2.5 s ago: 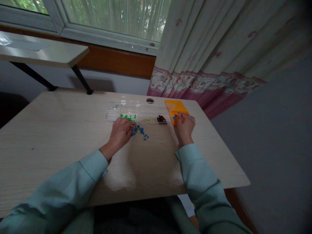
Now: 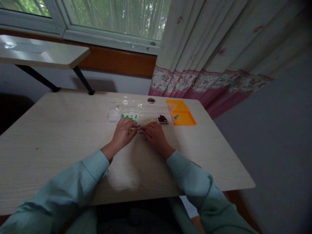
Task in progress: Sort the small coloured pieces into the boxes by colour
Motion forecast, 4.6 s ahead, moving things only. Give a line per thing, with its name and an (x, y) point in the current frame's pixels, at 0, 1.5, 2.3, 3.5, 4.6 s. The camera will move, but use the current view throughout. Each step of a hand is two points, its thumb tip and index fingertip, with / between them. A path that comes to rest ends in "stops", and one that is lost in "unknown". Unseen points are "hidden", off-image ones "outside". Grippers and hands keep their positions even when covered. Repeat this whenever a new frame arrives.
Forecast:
small blue piece: hidden (147, 124) (177, 117) hidden hidden
left hand: (139, 128)/(137, 128) (136, 126)/(138, 126) (132, 125)/(135, 124) (136, 128)/(135, 129) (135, 126)/(134, 128)
right hand: (142, 131)/(141, 129) (151, 123)/(150, 124) (181, 116)/(181, 118) (145, 128)/(145, 130) (145, 129)/(143, 130)

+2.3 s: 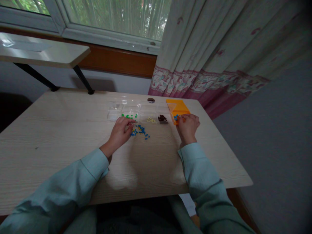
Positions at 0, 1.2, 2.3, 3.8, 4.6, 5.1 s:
small blue piece: hidden hidden hidden (140, 130) (175, 116) (176, 117)
left hand: (132, 124)/(135, 123) (136, 127)/(135, 129) (135, 126)/(134, 127) (139, 127)/(137, 130) (132, 124)/(132, 126) (132, 124)/(132, 126)
right hand: (181, 116)/(180, 118) (145, 128)/(145, 129) (145, 129)/(143, 129) (141, 131)/(141, 131) (178, 117)/(177, 118) (178, 115)/(176, 117)

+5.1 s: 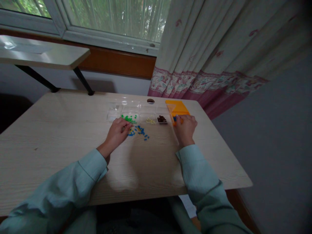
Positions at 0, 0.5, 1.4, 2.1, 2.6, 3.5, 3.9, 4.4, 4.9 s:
small blue piece: hidden hidden hidden hidden (135, 129) (175, 116) (176, 117) hidden hidden
left hand: (131, 125)/(132, 127) (135, 129)/(134, 128) (137, 129)/(134, 130) (135, 124)/(132, 128) (136, 124)/(133, 130) (135, 125)/(136, 127) (134, 125)/(135, 127) (136, 131)/(134, 130) (137, 133)/(135, 133)
right hand: (177, 116)/(175, 118) (145, 128)/(144, 130) (146, 127)/(146, 129) (141, 130)/(140, 129) (136, 131)/(135, 129) (178, 115)/(176, 116) (179, 117)/(178, 118) (163, 118)/(162, 119) (155, 123)/(153, 123)

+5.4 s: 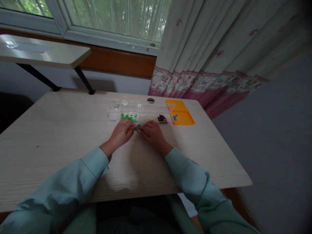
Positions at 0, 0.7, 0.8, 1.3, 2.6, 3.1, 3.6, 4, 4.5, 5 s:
small blue piece: hidden (139, 128) (144, 127) (175, 117) hidden hidden hidden hidden hidden hidden
small blue piece: hidden hidden hidden hidden hidden hidden hidden (138, 128) (174, 117) (176, 117)
right hand: (140, 131)/(138, 129) (140, 130)/(139, 130) (144, 127)/(143, 127) (178, 117)/(177, 118) (149, 124)/(148, 125) (147, 126)/(146, 127) (140, 130)/(138, 127) (139, 130)/(139, 130) (177, 115)/(176, 116) (180, 115)/(179, 116)

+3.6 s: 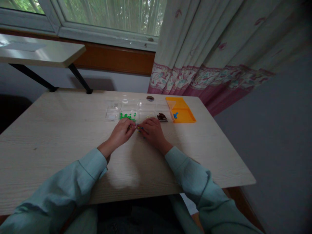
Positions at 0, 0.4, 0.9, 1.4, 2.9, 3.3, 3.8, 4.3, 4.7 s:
small blue piece: hidden (137, 127) (175, 115) (176, 115) hidden hidden hidden hidden hidden
small blue piece: hidden hidden hidden hidden hidden hidden (135, 128) (147, 122) (151, 120)
right hand: (139, 129)/(138, 126) (138, 129)/(138, 129) (177, 113)/(176, 114) (181, 113)/(179, 113) (142, 129)/(140, 127) (138, 130)/(136, 126) (138, 131)/(136, 128) (149, 124)/(149, 124) (153, 123)/(153, 122)

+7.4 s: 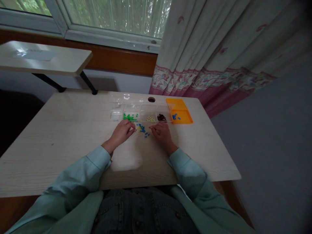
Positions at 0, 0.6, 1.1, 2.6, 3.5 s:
small blue piece: hidden hidden (140, 131) (156, 121) (177, 116)
left hand: (135, 130)/(135, 129) (139, 128)/(136, 131) (139, 129)/(137, 133) (135, 130)/(139, 123) (128, 124)/(131, 122)
right hand: (151, 128)/(150, 129) (141, 133)/(139, 128) (141, 133)/(139, 130) (157, 124)/(156, 123) (181, 116)/(179, 117)

